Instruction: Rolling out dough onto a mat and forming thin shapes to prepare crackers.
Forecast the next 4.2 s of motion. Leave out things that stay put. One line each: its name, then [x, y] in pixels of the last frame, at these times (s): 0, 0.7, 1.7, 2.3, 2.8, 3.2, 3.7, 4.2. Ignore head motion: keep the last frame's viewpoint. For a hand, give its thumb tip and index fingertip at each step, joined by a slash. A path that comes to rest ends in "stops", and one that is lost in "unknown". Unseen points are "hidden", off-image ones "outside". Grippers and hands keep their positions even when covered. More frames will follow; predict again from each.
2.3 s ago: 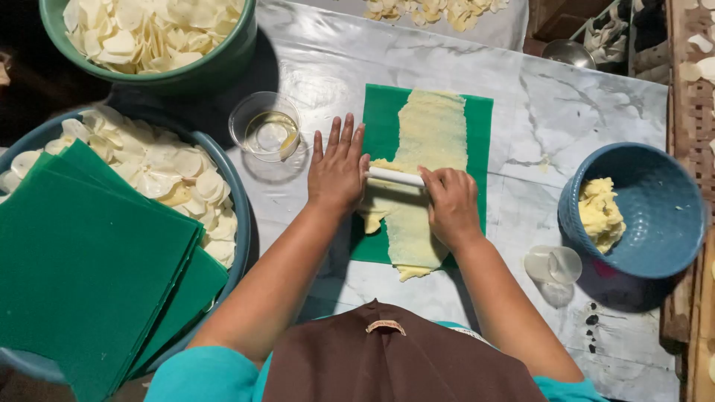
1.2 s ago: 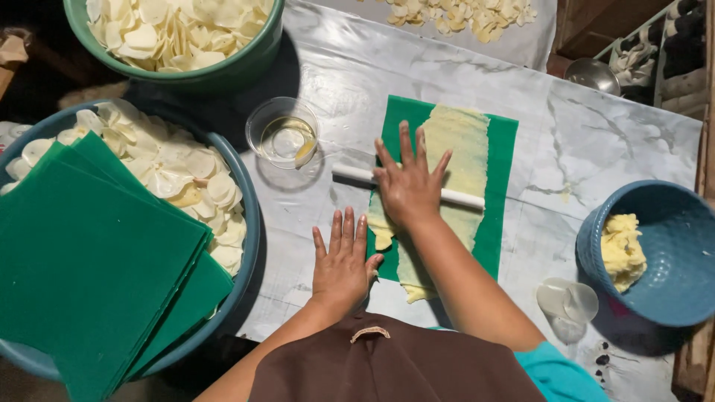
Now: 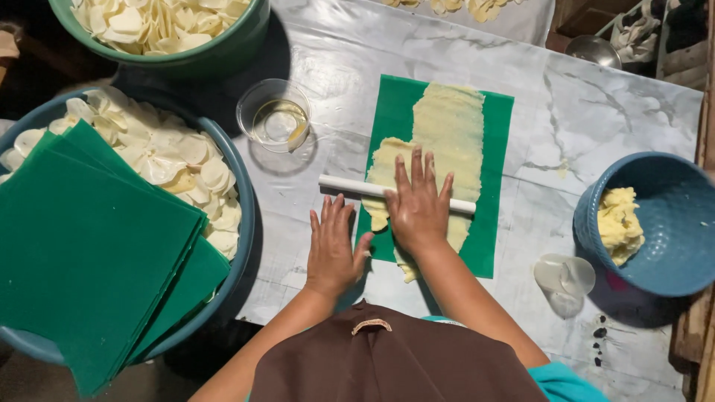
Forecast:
white rolling pin: [397, 194] [415, 164] [398, 197] [394, 191] [389, 213] [389, 210] [388, 215] [392, 219]
left hand: [373, 235]/[350, 203] [385, 222]/[382, 212] [365, 165]/[355, 135] [366, 154]/[353, 127] [355, 175]/[348, 146] [357, 177]/[347, 146] [354, 189]/[348, 155] [360, 179]/[351, 148]
right hand: [387, 191]/[397, 158] [452, 216]/[451, 185] [416, 210]/[418, 181] [409, 197]/[423, 165] [416, 229]/[411, 211] [405, 219]/[421, 186] [415, 196]/[430, 168] [426, 190]/[441, 166]

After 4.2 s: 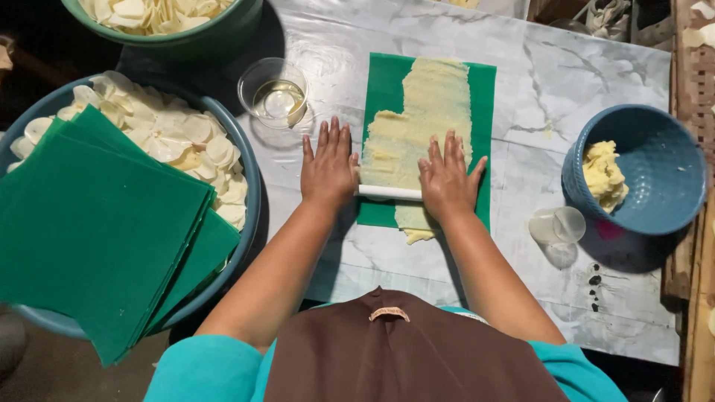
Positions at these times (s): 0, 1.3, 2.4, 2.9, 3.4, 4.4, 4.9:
white rolling pin: [390, 193] [392, 155] [398, 156] [396, 140] [390, 156] [394, 182] [394, 188]
left hand: [356, 155]/[346, 126] [370, 106]/[353, 83] [357, 145]/[368, 139] [364, 103]/[356, 74] [357, 134]/[347, 116] [359, 147]/[350, 113] [363, 143]/[349, 117]
right hand: [420, 162]/[433, 139] [410, 115]/[431, 90] [439, 179]/[430, 155] [427, 113]/[441, 96] [425, 152]/[438, 133] [431, 156]/[442, 131] [427, 146]/[443, 126]

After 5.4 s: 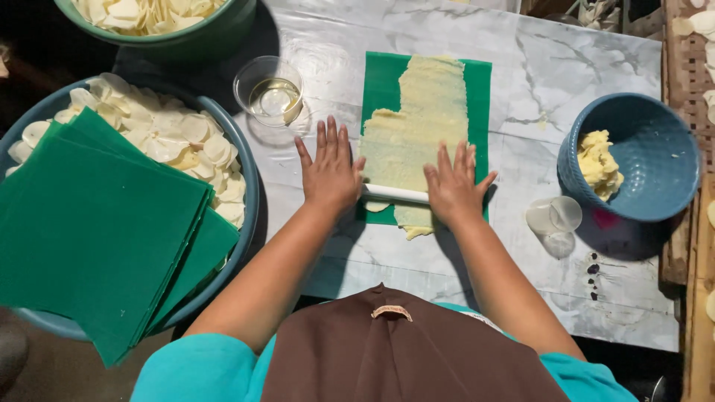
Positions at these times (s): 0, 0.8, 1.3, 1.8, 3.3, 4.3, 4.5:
white rolling pin: [395, 194] [390, 219] [396, 227] [398, 154] [387, 107] [388, 65] [404, 83]
small translucent plastic cup: [553, 216] [553, 216] [553, 216] [553, 216] [553, 216] [553, 216] [571, 229]
left hand: [362, 159]/[342, 127] [358, 206]/[348, 174] [346, 224]/[357, 212] [369, 155]/[352, 127] [371, 83]/[354, 59] [361, 84]/[352, 78] [376, 109]/[367, 101]
right hand: [428, 167]/[442, 147] [423, 207]/[434, 177] [440, 243]/[431, 223] [412, 170]/[433, 135] [404, 97]/[419, 69] [502, 198]/[510, 183] [528, 233]/[552, 212]

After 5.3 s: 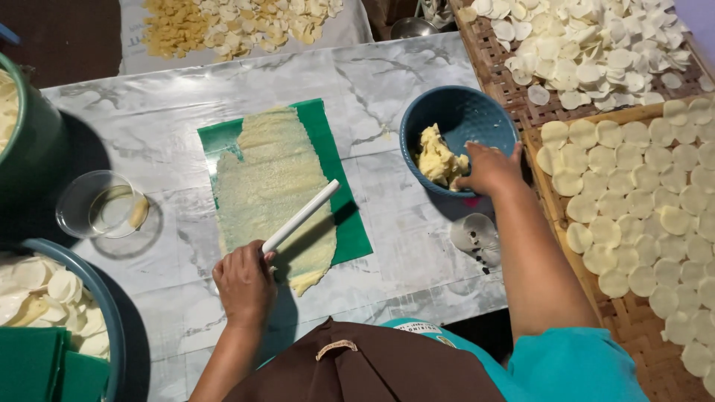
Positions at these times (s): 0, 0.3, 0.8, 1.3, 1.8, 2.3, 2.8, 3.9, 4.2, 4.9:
white rolling pin: [290, 226] [285, 225] [256, 223] [256, 216] [249, 218] [298, 203] [328, 199] [336, 202] stops
small piece of yellow dough: [456, 166] [447, 162] [486, 129] [463, 102] [335, 187] stops
left hand: [276, 253]/[264, 245] [272, 258]/[259, 251] [245, 260]/[236, 255] [245, 253]/[235, 248] [243, 252]/[231, 253] [289, 222]/[278, 212] [316, 204]/[306, 181] [311, 193]/[294, 166] [310, 193]/[293, 170] [304, 196]/[289, 166]
right hand: [456, 181]/[469, 145] [454, 170]/[470, 149] [491, 143]/[509, 113] [474, 125]/[484, 86] [344, 209]/[349, 195] [364, 178]/[369, 161] [355, 180]/[368, 188] [361, 181]/[376, 192] [354, 177]/[364, 151] [355, 187]/[368, 199]

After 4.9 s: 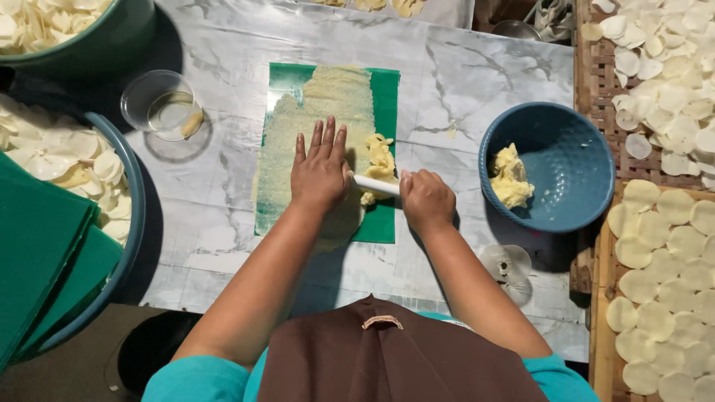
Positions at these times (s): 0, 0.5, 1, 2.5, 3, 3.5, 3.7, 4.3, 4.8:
white rolling pin: [374, 185] [377, 194] [383, 193] [376, 210] [373, 223] [377, 196] [373, 205] [376, 193] [370, 207]
left hand: [347, 165]/[343, 129] [351, 180]/[347, 148] [360, 178]/[357, 147] [348, 205]/[349, 182] [353, 204]/[345, 171] [356, 166]/[348, 132] [352, 188]/[348, 153] [354, 163]/[345, 132] [346, 209]/[347, 173]
right hand: [403, 175]/[411, 192] [405, 185]/[422, 162] [424, 176]/[429, 194] [398, 212]/[412, 187] [396, 233]/[400, 209] [402, 181]/[412, 156] [398, 201]/[413, 174] [397, 185]/[420, 158] [398, 222]/[403, 191]

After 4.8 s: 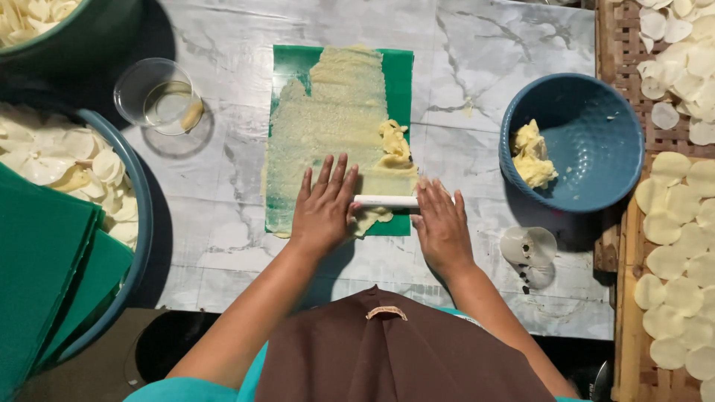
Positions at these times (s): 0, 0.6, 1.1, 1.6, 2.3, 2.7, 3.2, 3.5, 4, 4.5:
white rolling pin: [382, 201] [386, 153] [391, 157] [394, 147] [390, 156] [387, 167] [388, 178] [385, 191] [384, 198] [385, 203]
left hand: [357, 204]/[357, 167] [370, 158]/[375, 124] [365, 141]/[362, 113] [369, 126]/[362, 93] [358, 139]/[353, 103] [356, 142]/[350, 104] [354, 122]/[342, 84] [350, 170]/[347, 132] [356, 173]/[349, 136] [347, 199]/[354, 180]
right hand: [412, 216]/[416, 184] [419, 169]/[421, 139] [412, 177]/[429, 142] [416, 160]/[429, 145] [421, 173]/[426, 150] [415, 168]/[434, 141] [430, 146]/[445, 124] [420, 185]/[433, 155] [411, 182]/[423, 151] [423, 222]/[421, 203]

